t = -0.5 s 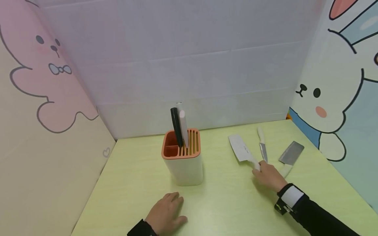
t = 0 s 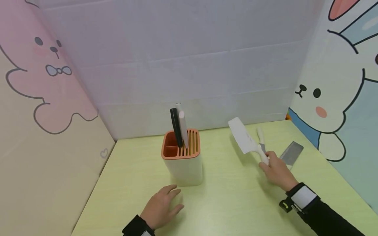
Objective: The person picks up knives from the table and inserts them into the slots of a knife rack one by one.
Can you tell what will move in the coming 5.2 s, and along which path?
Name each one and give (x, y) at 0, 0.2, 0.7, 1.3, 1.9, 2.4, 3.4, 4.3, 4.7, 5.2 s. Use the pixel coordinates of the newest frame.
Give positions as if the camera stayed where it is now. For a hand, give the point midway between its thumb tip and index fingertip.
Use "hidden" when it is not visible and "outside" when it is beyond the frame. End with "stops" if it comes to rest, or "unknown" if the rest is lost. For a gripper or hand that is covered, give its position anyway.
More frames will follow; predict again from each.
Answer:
white cleaver with white handle: (248, 142) (250, 134) (250, 125) (232, 144) (225, 170) (226, 167) (227, 149) (221, 120) (208, 100) (197, 99)
left hand: (181, 198) (179, 193) (172, 181) (166, 162) (190, 169) (189, 177) (212, 180) (182, 155) stops
right hand: (262, 158) (264, 152) (271, 145) (267, 158) (257, 172) (255, 157) (235, 130) (228, 96) (212, 82) (199, 83)

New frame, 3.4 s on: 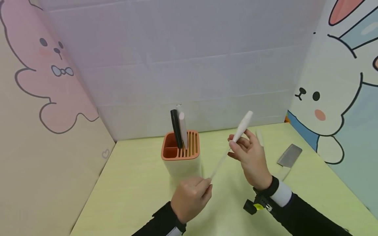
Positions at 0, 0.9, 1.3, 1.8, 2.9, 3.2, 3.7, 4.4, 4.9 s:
white cleaver with white handle: (226, 153) (220, 124) (207, 104) (197, 103) (192, 108) (193, 110) (191, 116) (190, 121) (190, 125)
left hand: (211, 185) (181, 160) stops
right hand: (235, 134) (227, 100) (211, 87) (198, 87) (191, 101) (192, 103) (189, 112) (189, 120) (188, 128)

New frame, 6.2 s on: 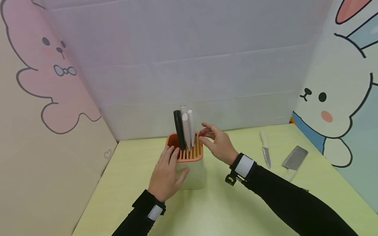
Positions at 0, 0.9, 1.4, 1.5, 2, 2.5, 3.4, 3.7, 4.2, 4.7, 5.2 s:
small paring knife with cream handle: (265, 148) (265, 148) (265, 148) (267, 147) (266, 148) (260, 155) (235, 178) (236, 178) (234, 177) stops
left hand: (182, 159) (181, 185) (215, 212) (216, 215) (215, 222) (214, 222) (221, 199) (222, 204) stops
right hand: (200, 130) (252, 133) (263, 143) (263, 144) (264, 150) (256, 157) (235, 184) (235, 179) (240, 169) (239, 169) (234, 164)

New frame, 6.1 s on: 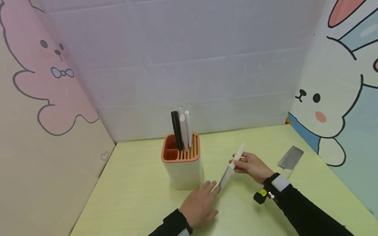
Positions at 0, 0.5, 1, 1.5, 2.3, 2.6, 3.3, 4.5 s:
small paring knife with cream handle: (232, 167) (234, 140) (222, 124) (205, 116) (197, 120) (196, 123) (194, 128) (194, 133)
left hand: (219, 200) (200, 170) (190, 164) (189, 165) unknown
right hand: (233, 159) (235, 131) (221, 114) (202, 108) (192, 116) (191, 121) (190, 131) (191, 142)

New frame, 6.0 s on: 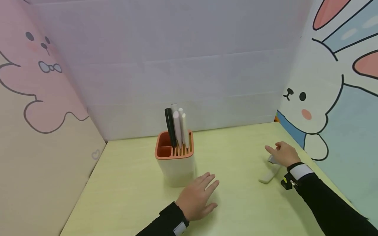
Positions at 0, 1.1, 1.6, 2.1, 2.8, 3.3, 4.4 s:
steel cleaver with cream handle: (275, 165) (269, 160) (251, 163) (242, 176) (243, 179) (245, 176) (238, 180)
left hand: (218, 194) (217, 207) (215, 205) (213, 201) (209, 198) (206, 187) (209, 189)
right hand: (270, 146) (270, 162) (255, 165) (249, 175) (258, 181) (259, 175) (247, 177)

